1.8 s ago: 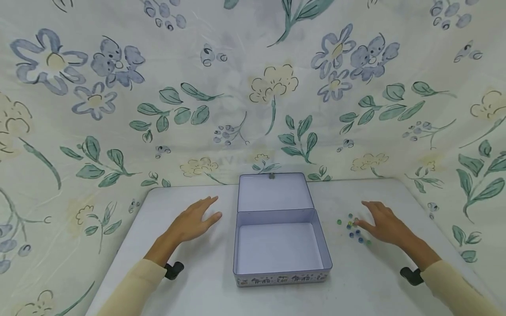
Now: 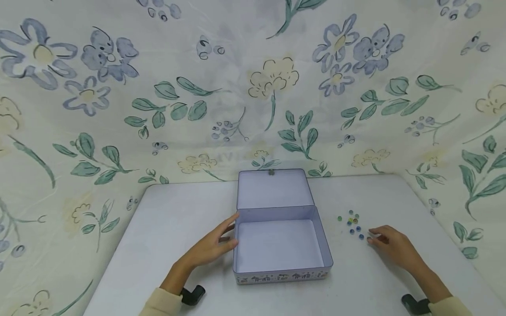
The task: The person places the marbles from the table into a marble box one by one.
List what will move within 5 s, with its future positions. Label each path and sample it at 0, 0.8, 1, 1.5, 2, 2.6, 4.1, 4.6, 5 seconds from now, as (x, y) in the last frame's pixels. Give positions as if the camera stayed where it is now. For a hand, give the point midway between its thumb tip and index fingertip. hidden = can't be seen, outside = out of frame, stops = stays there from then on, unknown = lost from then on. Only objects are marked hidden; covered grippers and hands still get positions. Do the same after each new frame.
teal glass marble: (368, 239) (369, 239) (368, 238) (369, 238) (374, 234) (366, 222) (298, 214) (279, 207) (264, 215)
right hand: (354, 236) (352, 238) (353, 238) (354, 235) (360, 233) (351, 223) (285, 214) (266, 208) (252, 215)

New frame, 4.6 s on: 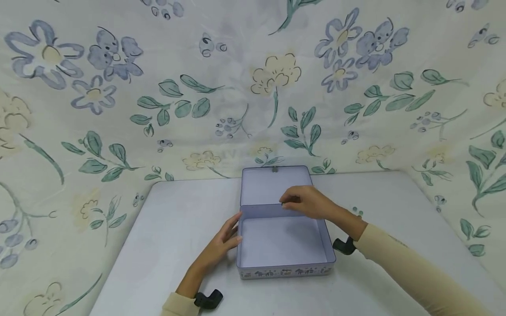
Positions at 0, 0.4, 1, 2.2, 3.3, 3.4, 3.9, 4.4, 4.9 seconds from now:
teal glass marble: (282, 204) (268, 212) (261, 221) (258, 223) (257, 222) (257, 222) (257, 225) (256, 233) (255, 234)
right hand: (269, 204) (255, 211) (247, 219) (246, 225) (243, 225) (243, 225) (243, 229) (244, 236) (244, 238)

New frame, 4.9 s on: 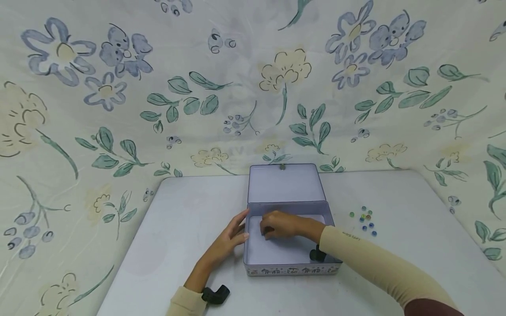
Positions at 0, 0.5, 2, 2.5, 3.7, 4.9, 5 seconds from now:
teal glass marble: (264, 233) (264, 233) (305, 239) stops
right hand: (251, 236) (250, 236) (291, 202) (326, 204) (362, 232) stops

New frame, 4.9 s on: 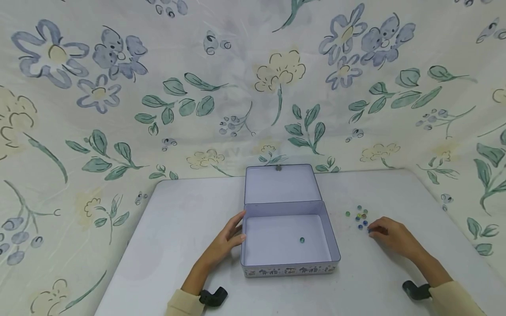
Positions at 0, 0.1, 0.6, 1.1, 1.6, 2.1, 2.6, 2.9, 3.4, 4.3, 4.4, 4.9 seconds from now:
blue glass marble: (369, 231) (369, 231) (370, 229) (372, 222) (357, 216) (342, 210) (328, 205) (321, 200) (300, 202) (276, 210) (276, 211) (270, 219)
right hand: (355, 232) (355, 232) (356, 230) (357, 224) (344, 216) (327, 211) (314, 206) (306, 203) (285, 203) (262, 212) (261, 213) (257, 221)

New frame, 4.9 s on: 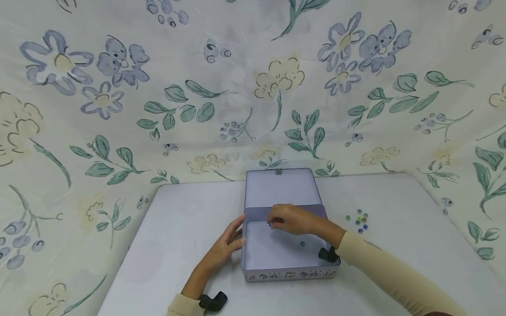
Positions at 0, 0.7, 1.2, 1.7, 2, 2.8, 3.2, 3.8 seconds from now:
blue glass marble: (270, 224) (270, 234) (275, 239) (277, 240) (278, 239) (288, 243) stops
right hand: (257, 225) (258, 235) (261, 238) (263, 239) (263, 239) (259, 236) (269, 220) (292, 212)

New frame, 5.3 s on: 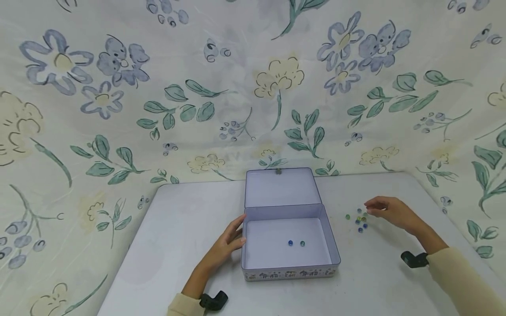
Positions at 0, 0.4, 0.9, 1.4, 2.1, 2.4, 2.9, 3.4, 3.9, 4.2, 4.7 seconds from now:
green glass marble: (365, 214) (365, 214) (364, 214) (365, 214) (366, 214) (367, 214) (370, 210) (358, 206) (348, 206) (339, 206) (317, 207)
right hand: (351, 208) (352, 212) (350, 214) (350, 214) (352, 214) (352, 214) (354, 209) (344, 206) (335, 206) (325, 206) (303, 209)

